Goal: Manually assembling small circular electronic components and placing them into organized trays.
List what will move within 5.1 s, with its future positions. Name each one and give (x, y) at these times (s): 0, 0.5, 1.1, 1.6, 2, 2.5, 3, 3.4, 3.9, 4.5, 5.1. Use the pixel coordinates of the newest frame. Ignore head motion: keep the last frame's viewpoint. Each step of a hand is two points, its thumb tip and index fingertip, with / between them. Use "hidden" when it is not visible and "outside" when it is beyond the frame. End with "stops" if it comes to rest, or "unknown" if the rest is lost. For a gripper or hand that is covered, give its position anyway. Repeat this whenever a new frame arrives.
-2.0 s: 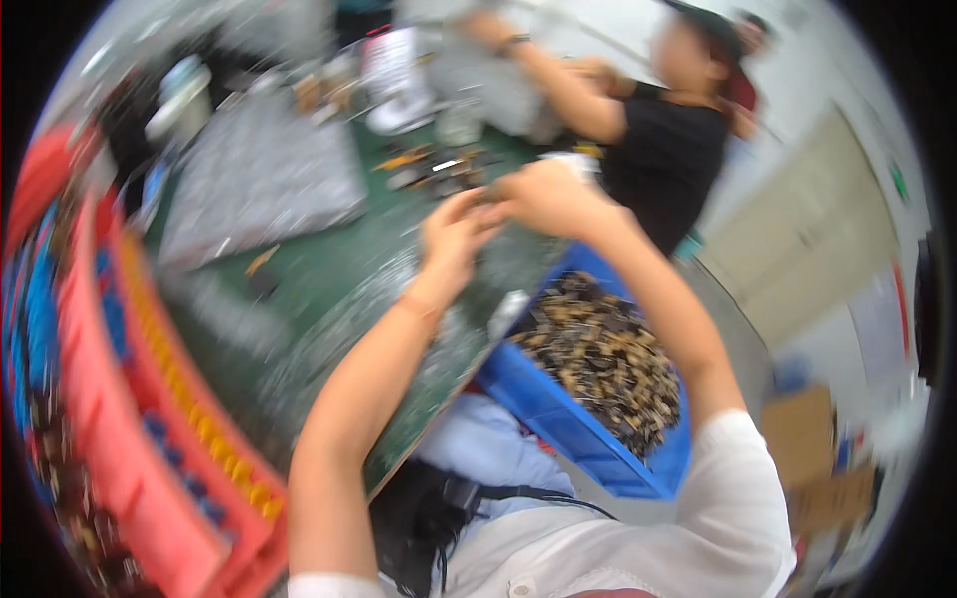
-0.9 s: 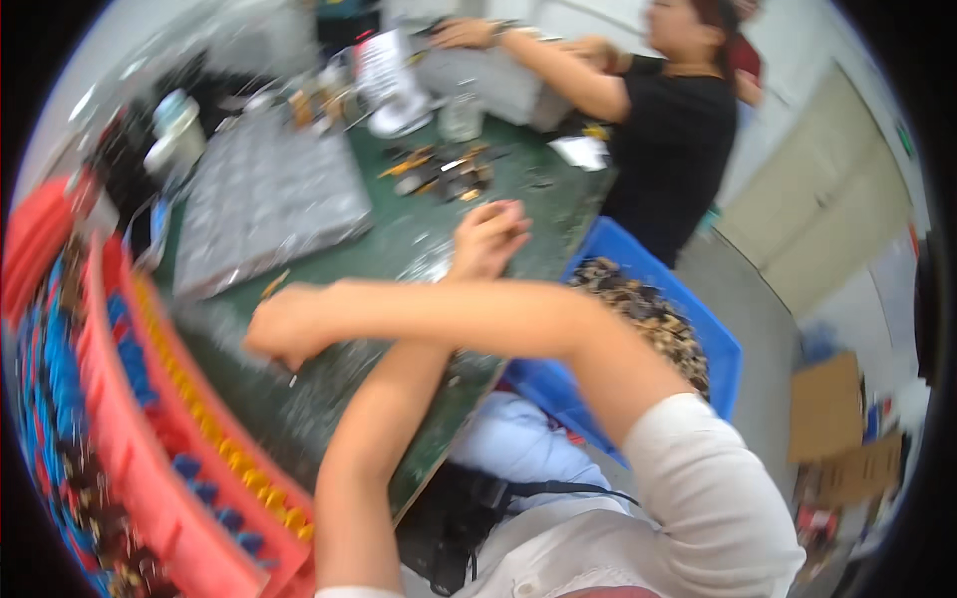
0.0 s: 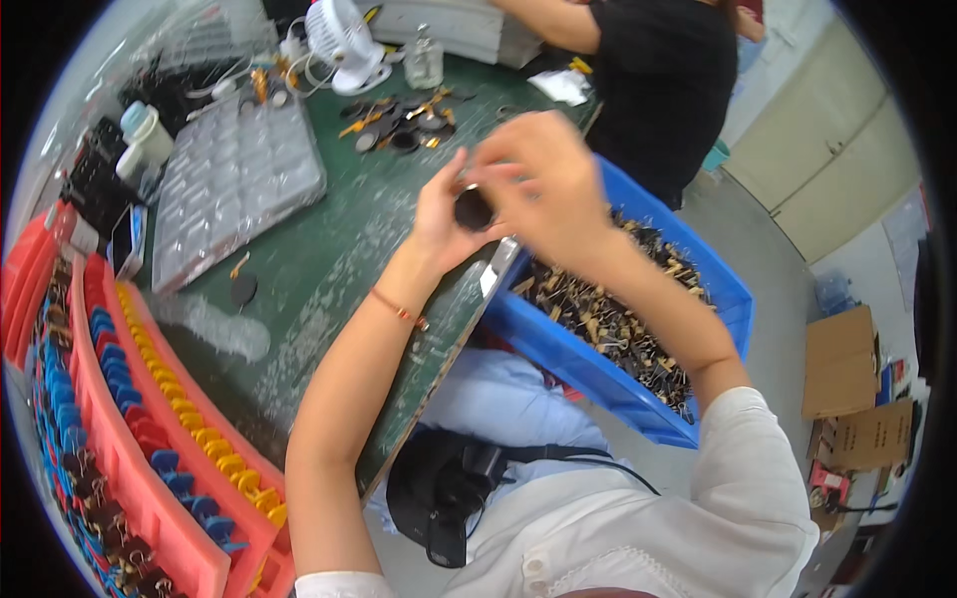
round black display assembly with metal rim: (474, 208) (496, 237) (510, 246) (552, 270) (551, 269) (534, 275) (538, 281) (529, 274) (531, 280) (541, 282) (549, 283)
left hand: (454, 152)/(512, 169) (477, 157)/(537, 205) (515, 180)/(556, 229) (547, 275)/(586, 263) (551, 292)/(578, 263) (550, 290)/(555, 272) (548, 296)/(553, 282) (541, 291)/(546, 276) (543, 294)/(546, 278) (552, 292)/(550, 274) (557, 289)/(555, 274)
right hand: (484, 179)/(484, 167) (513, 229)/(519, 220) (535, 231)/(559, 229) (569, 315)/(580, 300) (586, 305)/(586, 297) (568, 296)/(578, 263) (561, 299)/(569, 266) (569, 289)/(572, 267) (569, 293)/(579, 282) (576, 297)/(594, 289) (580, 294)/(593, 276)

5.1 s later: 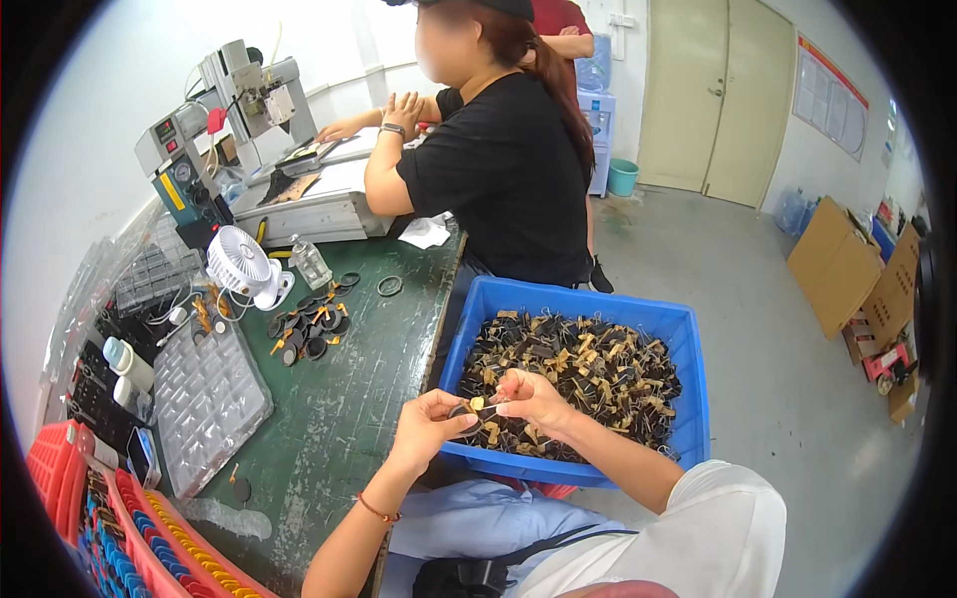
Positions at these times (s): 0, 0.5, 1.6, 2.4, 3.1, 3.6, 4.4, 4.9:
round black display assembly with metal rim: (464, 416) (426, 391) (441, 404) (523, 389) (491, 390) (492, 395) (488, 388) (481, 393)
black binder clip with tan padding: (483, 408) (456, 397) (436, 429) (496, 414) hidden hidden hidden hidden
black binder clip with tan padding: hidden hidden (702, 339) (607, 357) (511, 369) (499, 372) (503, 368) (493, 377)
left hand: (473, 418)/(466, 407) (436, 396)/(435, 374) (438, 399)/(448, 398) (531, 395)/(537, 389) (503, 385)/(505, 386) (502, 393)/(502, 391) (495, 384)/(495, 383) (487, 387)/(488, 389)
right hand: (500, 411)/(507, 390) (521, 426)/(513, 409) (710, 327)/(691, 322) unknown

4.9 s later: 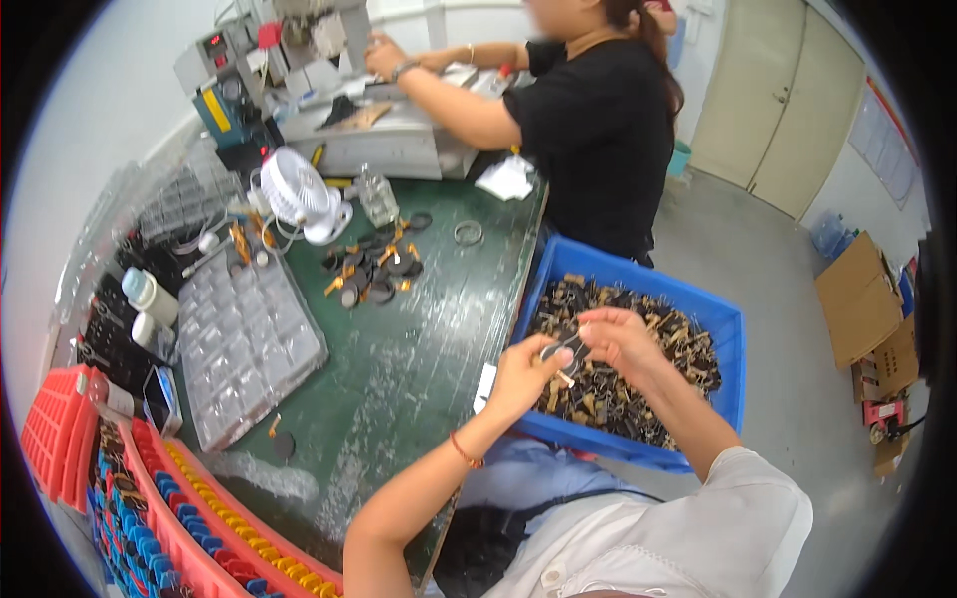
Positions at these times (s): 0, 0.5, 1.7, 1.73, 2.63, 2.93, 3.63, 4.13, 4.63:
round black display assembly with metal rim: (558, 359) (607, 284) hidden hidden hidden hidden hidden hidden hidden
black binder clip with tan padding: (573, 345) (627, 269) (154, 518) (155, 515) hidden hidden hidden hidden hidden
left hand: (566, 354)/(563, 355) (622, 287)/(608, 283) (139, 501)/(134, 512) (138, 496)/(134, 507) (146, 524)/(134, 525) (143, 522)/(135, 528) (123, 513)/(110, 529) (363, 255)/(329, 256) (138, 408)/(123, 416)
right hand: (586, 328)/(580, 318) (746, 214)/(730, 175) (758, 138)/(747, 99) (758, 140)/(747, 101) (809, 168)/(778, 142) (800, 170)/(748, 109) (585, 278)/(540, 278) (515, 319)/(477, 323) (451, 358)/(425, 358)

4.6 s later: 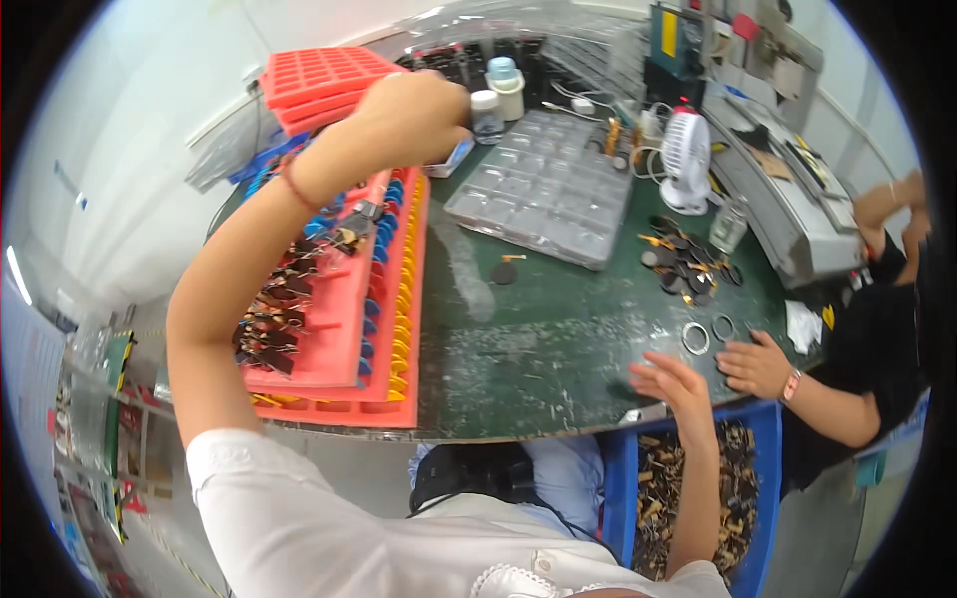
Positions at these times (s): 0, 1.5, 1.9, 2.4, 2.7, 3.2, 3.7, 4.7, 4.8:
metal bezel ring: (695, 338) (695, 338) (695, 338) (695, 338) (678, 337) (648, 335) (652, 338) (568, 300) (567, 303)
left hand: (470, 138)/(447, 127) (356, 201)/(326, 211) (349, 220)/(322, 217) (591, 446)/(587, 432) (658, 361)/(654, 370) (654, 301)/(669, 329) (663, 321)/(675, 335) (573, 271)/(584, 288) (574, 276)/(584, 291)
right hand: (668, 375)/(653, 353) (607, 432)/(597, 392) (614, 445)/(611, 404) (702, 377)/(738, 339) (681, 348)/(709, 304) (679, 279)/(697, 247) (681, 274)/(687, 265) (594, 264)/(587, 249) (595, 263)/(586, 253)

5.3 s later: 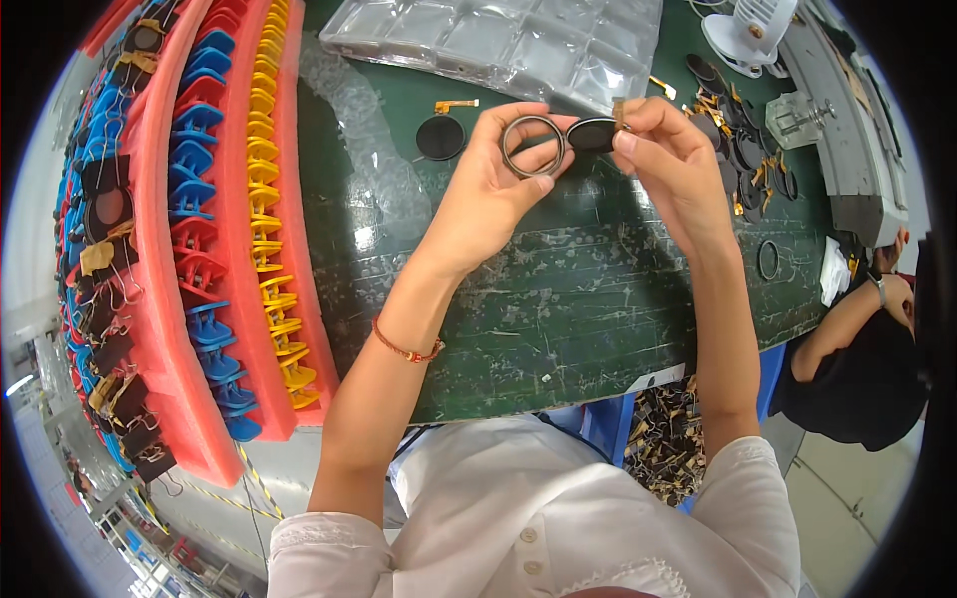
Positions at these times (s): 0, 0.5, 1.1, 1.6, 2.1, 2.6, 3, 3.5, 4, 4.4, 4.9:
metal bezel ring: (532, 147) (538, 146) (551, 157) (553, 157) (552, 157) (551, 152) (555, 155) (607, 147) (631, 174) (608, 174) (577, 176)
round black display with orange flex cable: (594, 135) (557, 140) (549, 154) (551, 156) (550, 157) (548, 154) (552, 159) (594, 159) (615, 187) (599, 187) (579, 187)
left hand: (558, 182)/(547, 112) (560, 184)/(550, 112) (557, 192)/(557, 126) (556, 191)/(556, 129) (555, 192)/(555, 130) (555, 178)/(562, 128) (553, 162)/(566, 132) (572, 165)/(599, 151) (611, 198)/(627, 156) (591, 176)/(612, 156) (618, 202)/(629, 159)
right hand: (626, 142)/(620, 125) (593, 148)/(584, 136) (579, 156)/(580, 144) unknown

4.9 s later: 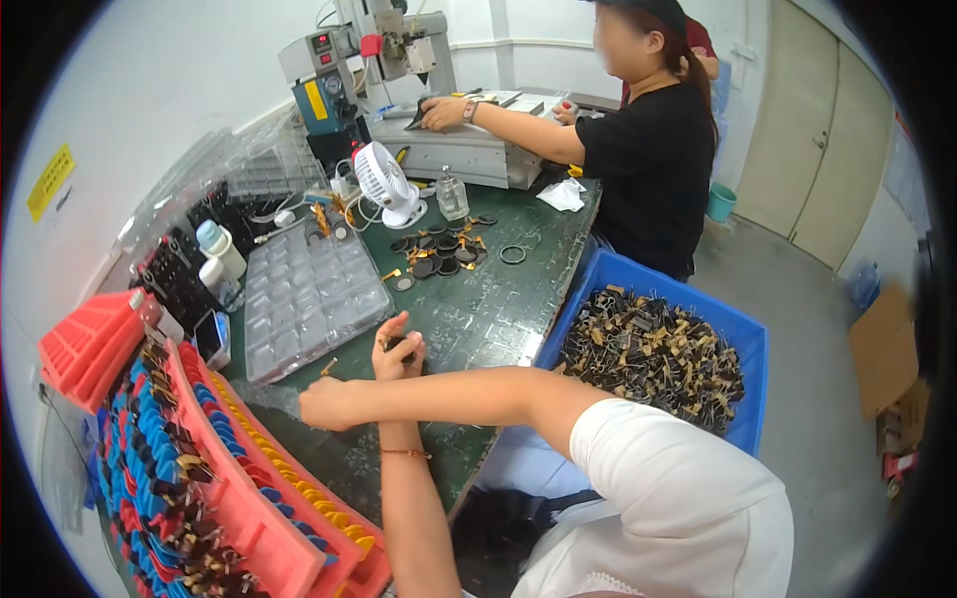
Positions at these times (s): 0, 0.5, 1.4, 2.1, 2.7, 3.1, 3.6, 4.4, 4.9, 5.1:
metal bezel ring: (399, 348) (401, 356) (408, 355) (435, 358) (592, 364) (594, 361) (582, 350) (563, 333) (553, 321) (555, 324)
round black display with orange flex cable: (399, 348) (401, 356) (408, 355) (435, 358) (592, 364) (594, 361) (582, 350) (563, 333) (551, 321) (553, 323)
black binder clip with tan padding: hidden hidden hidden hidden hidden hidden hidden (573, 292) (579, 314) (581, 317)
left hand: (415, 333)/(402, 316) (399, 335)/(392, 318) (360, 334)/(406, 300) (378, 331)/(422, 349) (590, 367)/(600, 352) (600, 357)/(605, 348) (786, 516)/(787, 516) (571, 332)/(571, 314) (560, 321)/(555, 308) (561, 322)/(557, 309)
right hand: (332, 419)/(330, 414) (339, 431)/(332, 433) (420, 347)/(425, 339) (457, 348)/(470, 330) (633, 338)/(637, 311) (634, 338)/(645, 323) (742, 436)/(743, 425) (587, 297)/(578, 281) (595, 312)/(598, 306) (599, 313)/(611, 309)

